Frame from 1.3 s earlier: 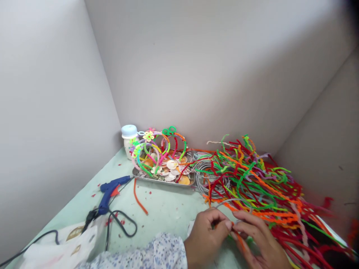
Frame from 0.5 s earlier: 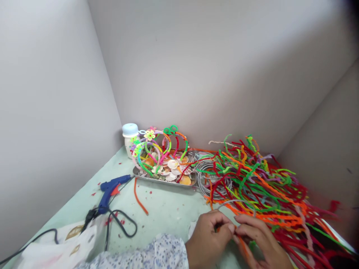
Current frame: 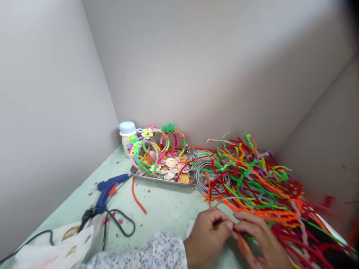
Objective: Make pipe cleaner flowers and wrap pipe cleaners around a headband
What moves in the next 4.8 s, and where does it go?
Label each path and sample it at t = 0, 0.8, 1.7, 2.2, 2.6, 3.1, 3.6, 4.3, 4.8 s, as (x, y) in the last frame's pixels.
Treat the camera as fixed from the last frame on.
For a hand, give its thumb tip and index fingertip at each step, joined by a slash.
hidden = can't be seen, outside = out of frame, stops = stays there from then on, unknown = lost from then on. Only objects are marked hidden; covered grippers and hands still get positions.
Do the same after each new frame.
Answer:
translucent white plastic headband: (228, 199) (240, 196) (241, 198) (238, 196) (237, 196) (236, 195) (236, 195) (243, 187) (247, 168)
short orange pipe cleaner: (241, 242) (236, 225) (236, 224) (237, 228) (238, 233) (238, 234) (238, 234) (235, 225) (238, 218)
left hand: (231, 224)/(237, 233) (231, 219)/(234, 225) (231, 218)/(237, 224) (232, 219)/(236, 228) (235, 221)/(237, 232) (235, 221)/(235, 234) (234, 219)/(234, 233) (217, 205)/(216, 196) (222, 204)/(227, 208)
right hand: (241, 233)/(236, 227) (241, 232)/(238, 235) (239, 229)/(249, 249) (249, 221)/(245, 213) (248, 223)/(244, 215) (247, 223)/(244, 216) (246, 223)/(243, 216) (260, 224)/(259, 220) (263, 215)/(271, 219)

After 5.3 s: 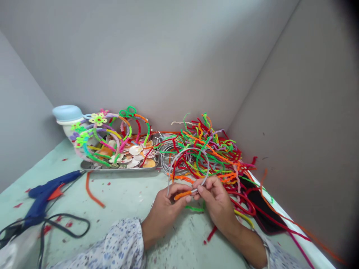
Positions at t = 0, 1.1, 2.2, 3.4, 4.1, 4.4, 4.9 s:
translucent white plastic headband: (192, 148) (189, 151) (195, 152) (192, 156) (192, 156) (191, 157) (189, 171)
short orange pipe cleaner: (183, 195) (181, 191) (177, 190) stops
left hand: (191, 197)/(193, 190) (190, 196)/(189, 193) (187, 191)/(188, 198) (187, 191)/(185, 200) stops
right hand: (201, 186)/(208, 190) (201, 181)/(197, 189) (197, 185)/(194, 190) (197, 189)/(193, 193) (197, 189)/(193, 193) (196, 190)/(192, 194) (196, 195)/(191, 198)

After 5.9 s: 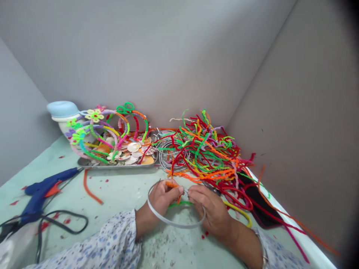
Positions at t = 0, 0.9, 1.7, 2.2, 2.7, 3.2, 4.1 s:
translucent white plastic headband: (178, 226) (193, 163) (193, 164) (192, 163) (193, 163) (193, 167) (194, 170)
short orange pipe cleaner: (174, 186) (188, 198) (188, 199) (188, 198) (188, 199) (188, 201) (179, 192)
left hand: (184, 188)/(180, 196) (187, 190)/(182, 200) (187, 190)/(182, 201) (188, 189)/(182, 201) (188, 189)/(183, 200) (186, 192)/(182, 203) (184, 196)/(184, 194)
right hand: (194, 202)/(187, 197) (196, 182)/(192, 185) (192, 185)/(189, 188) (192, 185)/(188, 191) (192, 184)/(187, 192) (192, 186)/(189, 197) (192, 183)/(192, 201)

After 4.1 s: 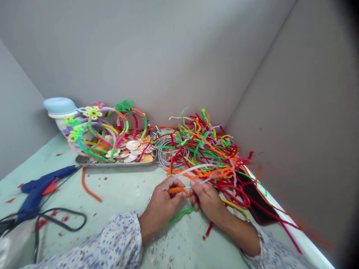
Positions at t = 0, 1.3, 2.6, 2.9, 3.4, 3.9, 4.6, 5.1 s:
translucent white plastic headband: (194, 168) (192, 181) (185, 211) (183, 215) (194, 160) (193, 158) (193, 164) (196, 172)
short orange pipe cleaner: (178, 190) (177, 189) (177, 189) (177, 188) (177, 185) (179, 181) (183, 188) (183, 188)
left hand: (183, 193)/(184, 191) (188, 190)/(184, 191) (183, 190)/(181, 197) (183, 189)/(179, 196) (184, 184)/(183, 190) (179, 181)/(177, 199) (181, 185)/(173, 204) (181, 185)/(174, 202)
right hand: (191, 180)/(191, 198) (192, 183)/(190, 200) (190, 194)/(190, 204) (189, 194)/(189, 204) (192, 181)/(191, 195) (190, 184)/(191, 184) (188, 188)/(185, 187) (188, 186)/(184, 186)

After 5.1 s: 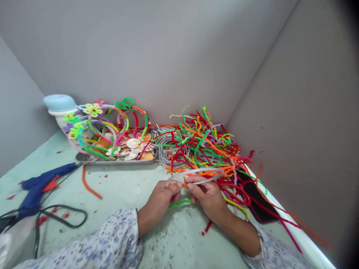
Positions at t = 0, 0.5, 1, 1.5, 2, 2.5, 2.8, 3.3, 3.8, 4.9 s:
translucent white plastic headband: (196, 170) (196, 176) (195, 180) (195, 177) (197, 172) (197, 164) (196, 163) (196, 164) (196, 168) (189, 163)
short orange pipe cleaner: (184, 185) (185, 185) (185, 185) (186, 186) (188, 188) (189, 190) (189, 190) (191, 192) (190, 196) (187, 195)
left hand: (181, 183)/(174, 199) (182, 183)/(175, 198) (182, 185)/(174, 199) (183, 185)/(175, 198) (185, 187)/(175, 199) (185, 188)/(176, 200) (185, 189)/(176, 201) (186, 190)/(179, 201) (184, 194)/(179, 202) (183, 192)/(176, 198)
right hand: (189, 184)/(185, 183) (189, 183)/(185, 185) (190, 183)/(191, 195) (191, 182)/(192, 196) (192, 182)/(196, 199) (192, 182)/(196, 198) (192, 183)/(196, 198) (191, 184)/(196, 197) (189, 186)/(196, 202) (185, 195)/(186, 198)

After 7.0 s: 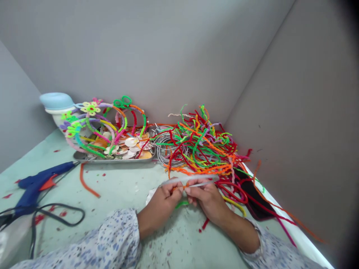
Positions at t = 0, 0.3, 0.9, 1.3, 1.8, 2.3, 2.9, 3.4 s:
translucent white plastic headband: (191, 178) (192, 192) (191, 181) (191, 185) (189, 169) (189, 172) (189, 174) (191, 191)
right hand: (186, 189)/(188, 190) (187, 190)/(189, 190) (187, 187)/(187, 190) (188, 187)/(187, 188) (187, 186)/(184, 185) (187, 186)/(183, 184) (187, 185)/(183, 184) (189, 185)/(184, 188)

